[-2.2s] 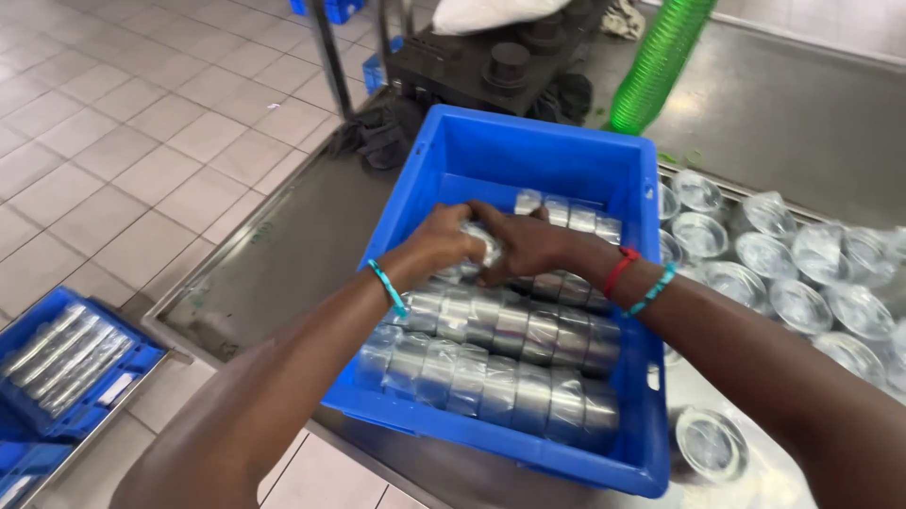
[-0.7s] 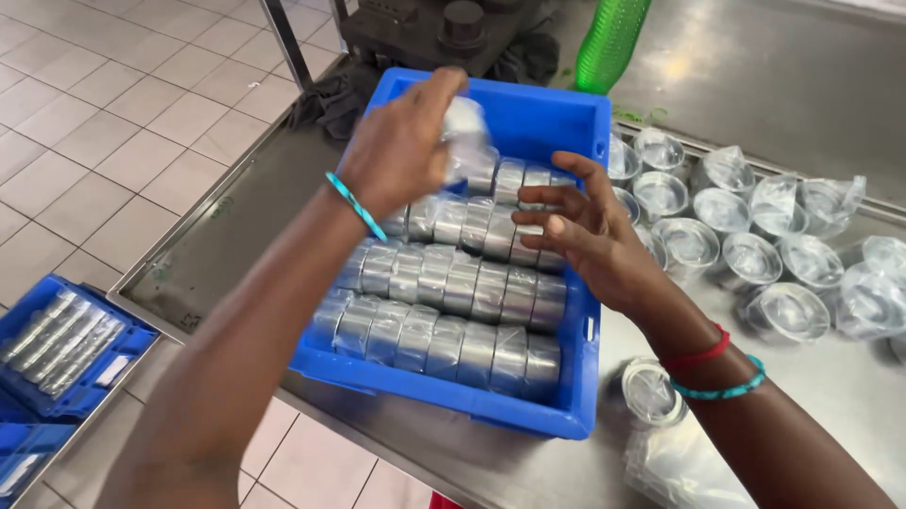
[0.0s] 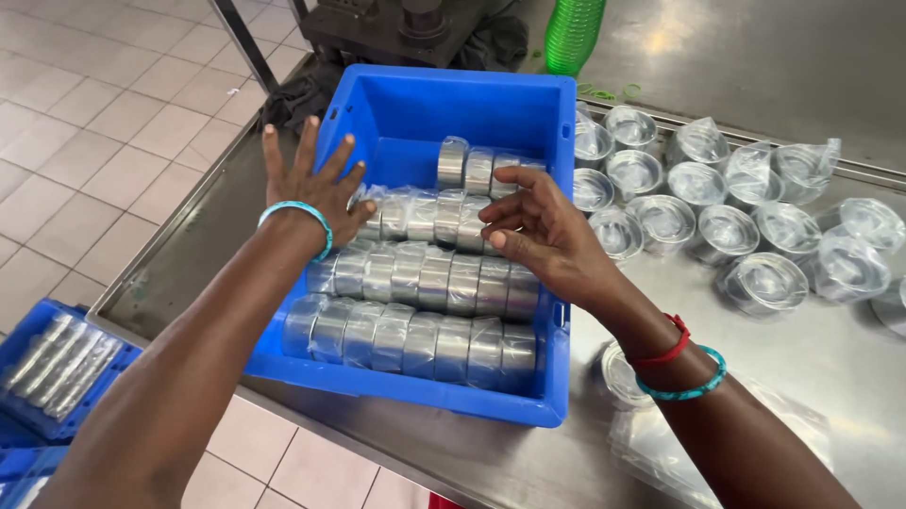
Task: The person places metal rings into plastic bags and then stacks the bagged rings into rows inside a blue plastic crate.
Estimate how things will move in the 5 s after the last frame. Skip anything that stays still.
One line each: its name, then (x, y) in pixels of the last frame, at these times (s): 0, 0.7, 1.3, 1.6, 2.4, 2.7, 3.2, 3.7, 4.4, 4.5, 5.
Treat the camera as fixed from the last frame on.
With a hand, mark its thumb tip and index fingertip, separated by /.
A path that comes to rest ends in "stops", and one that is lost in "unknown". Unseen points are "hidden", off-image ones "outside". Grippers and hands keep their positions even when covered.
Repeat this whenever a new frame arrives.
bagged metal ring: (367, 212) (397, 222) (344, 213) stops
bagged metal ring: (766, 286) (777, 281) (821, 280) (839, 244) (863, 332) outside outside outside (409, 115) (408, 130) (418, 154)
bagged metal ring: (849, 269) (849, 269) (849, 269) (835, 268) (847, 344) (893, 373) outside outside (400, 116) (401, 132) (400, 153)
bagged metal ring: (726, 233) (726, 233) (722, 226) (717, 231) (783, 230) (784, 309) (902, 382) (877, 410) (380, 109) (385, 128) hidden
bagged metal ring: (787, 230) (787, 230) (787, 230) (787, 230) (790, 257) (789, 331) outside (905, 428) (389, 113) (392, 131) hidden
left hand: (373, 207)/(360, 160) (417, 167)/(413, 169) (694, 258)/(729, 211) (690, 263)/(723, 209) (775, 271)/(784, 235) (761, 346)/(807, 289) outside (847, 429)/(903, 375) (365, 138)/(390, 68) (369, 153)/(391, 98) (415, 173)/(408, 114)
right hand: (488, 237)/(493, 176) (726, 277)/(760, 228) (778, 302)/(832, 258) (814, 265)/(836, 209) (825, 369)/(855, 314) (871, 375)/outside outside (888, 468)/outside (412, 165)/(406, 73) (410, 172)/(401, 91) (415, 180)/(420, 127)

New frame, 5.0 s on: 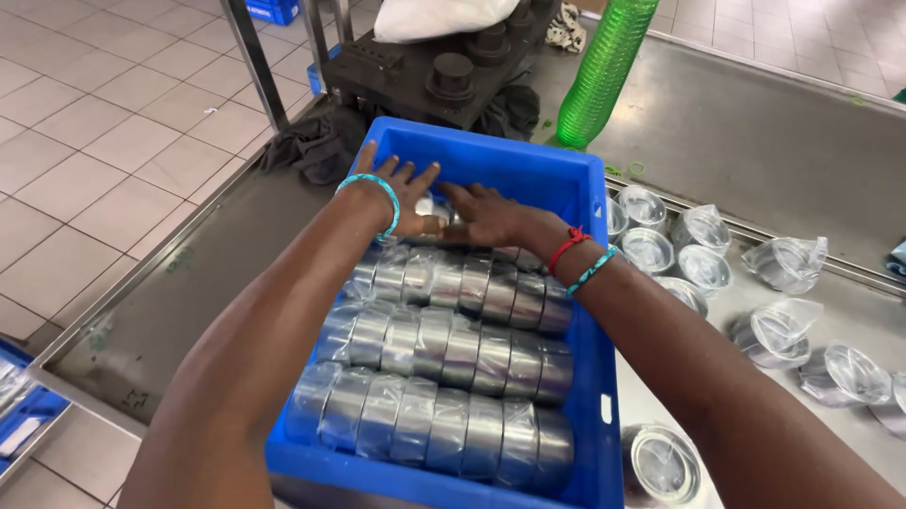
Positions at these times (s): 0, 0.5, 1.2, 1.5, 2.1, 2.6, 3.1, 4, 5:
bagged metal ring: (450, 219) (445, 245) hidden hidden hidden hidden (475, 242) stops
bagged metal ring: (429, 215) (421, 242) hidden hidden hidden hidden (452, 238) stops
bagged metal ring: (772, 336) (772, 336) (772, 336) (772, 336) (860, 339) (883, 404) outside (524, 197) (485, 201)
bagged metal ring: (847, 376) (847, 376) (847, 376) (847, 376) (847, 376) (849, 423) outside (539, 202) (517, 206)
bagged metal ring: (895, 403) (895, 403) (883, 381) outside outside outside outside (560, 210) (564, 219)
bagged metal ring: outside outside outside outside outside outside outside (546, 205) (538, 214)
left hand: (439, 235)/(434, 172) (454, 197)/(432, 207) (601, 240)/(604, 192) (770, 374)/(807, 320) (862, 380)/(861, 321) (890, 440)/(892, 392) outside (515, 230)/(541, 156) (526, 225)/(527, 197)
right hand: (438, 242)/(444, 185) (453, 272)/(458, 218) (865, 403)/(902, 344) outside outside outside outside (562, 233)/(555, 162) (559, 247)/(547, 238)

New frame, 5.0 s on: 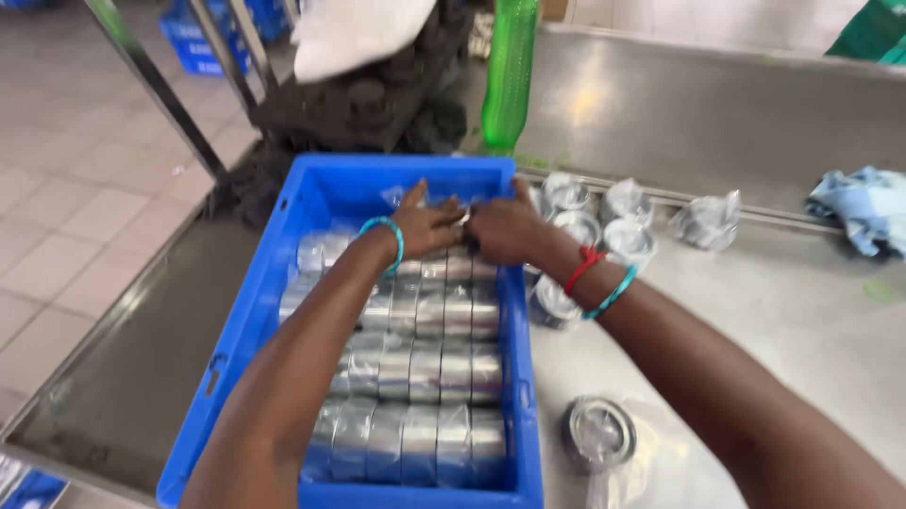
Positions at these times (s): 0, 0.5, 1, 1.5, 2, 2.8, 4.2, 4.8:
bagged metal ring: (558, 300) (558, 300) (558, 300) (554, 304) (618, 286) (659, 288) (334, 189) (332, 208)
bagged metal ring: (609, 277) (609, 277) (609, 277) (609, 277) (609, 277) (648, 312) (345, 192) (356, 206)
bagged metal ring: (628, 242) (628, 242) (628, 242) (715, 336) (726, 200) (819, 351) (366, 200) (407, 209)
bagged metal ring: (708, 222) (708, 222) (708, 222) (708, 222) (704, 229) (770, 343) (357, 197) (383, 207)
left hand: (458, 229)/(459, 202) (432, 224)/(418, 202) (545, 255)/(551, 215) (537, 339)/(571, 281) (601, 313)/(607, 252) (670, 315)/(653, 280) (328, 216)/(349, 149) (357, 237)/(343, 186)
right hand: (488, 244)/(477, 237) (493, 231)/(468, 219) (629, 286)/(629, 254) (691, 365)/(696, 296) (711, 225)/(722, 180) (769, 362)/(790, 320) (369, 238)/(361, 155) (401, 234)/(369, 197)

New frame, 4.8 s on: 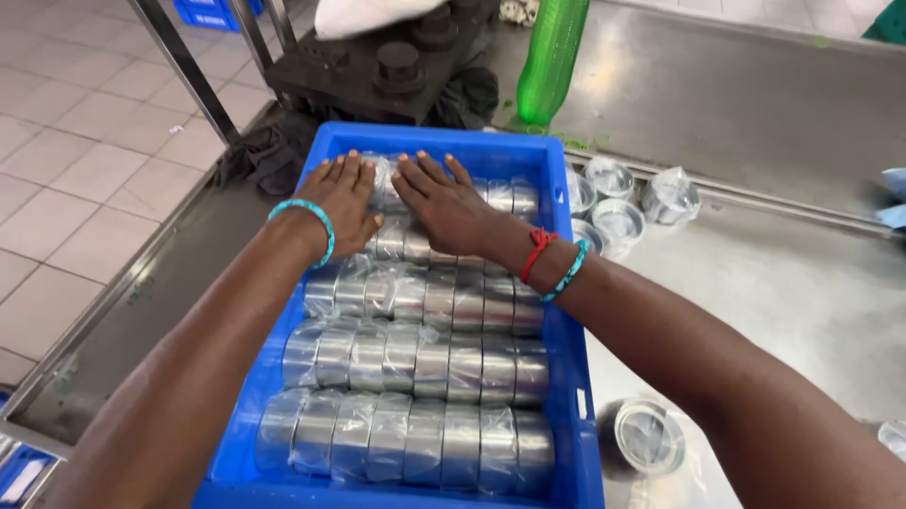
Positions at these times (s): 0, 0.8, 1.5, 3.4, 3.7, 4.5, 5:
blue plastic crate: (418, 325) (418, 325) (418, 325) hidden (350, 261) stops
bagged metal ring: (578, 194) (578, 194) (578, 194) (578, 194) (578, 194) (592, 188) (597, 195)
bagged metal ring: (609, 178) (609, 178) (609, 178) (609, 178) (609, 178) (609, 178) (635, 180)
bagged metal ring: (617, 222) (617, 222) (617, 222) (617, 222) (617, 222) (617, 222) (636, 225)
bagged metal ring: (583, 238) (583, 238) (583, 238) (583, 238) (583, 238) (598, 245) (613, 253)
bagged metal ring: hidden hidden hidden outside (905, 469) (784, 284) (812, 285)
bagged metal ring: hidden hidden hidden outside outside (881, 308) (881, 308)
bagged metal ring: hidden hidden hidden outside outside (842, 325) (841, 335)
bagged metal ring: hidden hidden hidden outside outside (810, 342) (810, 342)
left hand: (381, 218)/(368, 159) (369, 208)/(385, 165) (326, 186)/(299, 163) unknown
right hand: (429, 219)/(396, 175) (408, 225)/(394, 186) (592, 439)/(568, 359) outside outside/(897, 467) (793, 293)/(787, 274) (636, 235)/(644, 199)

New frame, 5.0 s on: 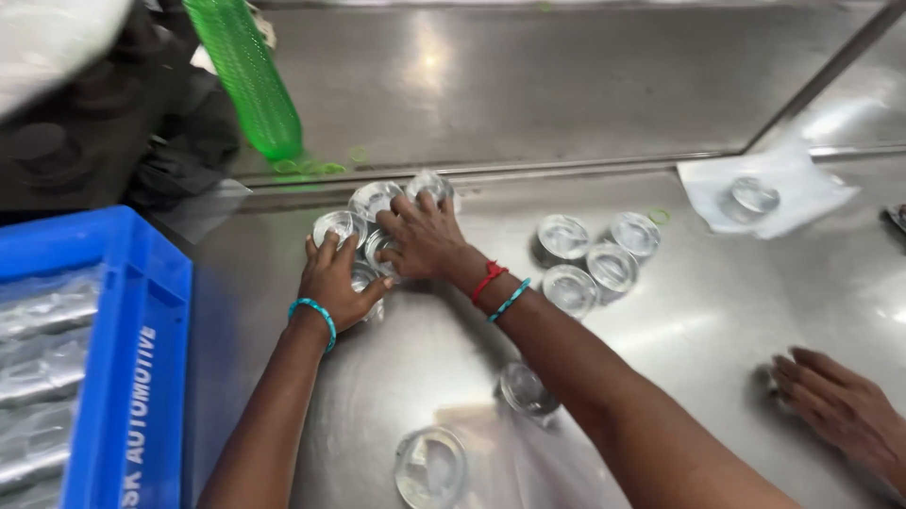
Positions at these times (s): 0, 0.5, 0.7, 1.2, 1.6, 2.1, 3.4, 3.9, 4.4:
stack of clear plastic bags: (517, 464) (517, 464) (517, 464) (517, 464) (509, 502) outside outside outside hidden
metal ring: (430, 467) (430, 467) (430, 467) (430, 467) (430, 467) (437, 495) outside stops
bagged metal ring: (338, 230) (486, 241) (481, 257) (481, 257) (481, 257) (481, 257) (481, 257) hidden hidden
bagged metal ring: (377, 201) (523, 220) (518, 225) (518, 225) (518, 225) (518, 225) (518, 225) hidden hidden
bagged metal ring: (385, 249) (534, 269) (535, 292) (535, 292) (535, 292) (535, 292) (535, 292) hidden hidden
bagged metal ring: (361, 290) (493, 305) (499, 311) (481, 357) (481, 357) (481, 357) (481, 357) hidden hidden
bagged metal ring: (430, 192) (572, 209) (570, 217) (570, 217) (570, 217) (570, 217) hidden hidden hidden
bagged metal ring: (528, 387) (528, 387) (520, 366) (526, 349) (537, 408) (537, 408) (537, 408) hidden hidden
left hand: (393, 283)/(357, 232) (522, 288)/(495, 240) (478, 308)/(457, 274) outside outside outside/(455, 478) outside unknown
right hand: (385, 260)/(387, 219) (533, 294)/(531, 256) (559, 416)/(550, 389) (533, 380)/(531, 353) outside/(548, 504) outside unknown

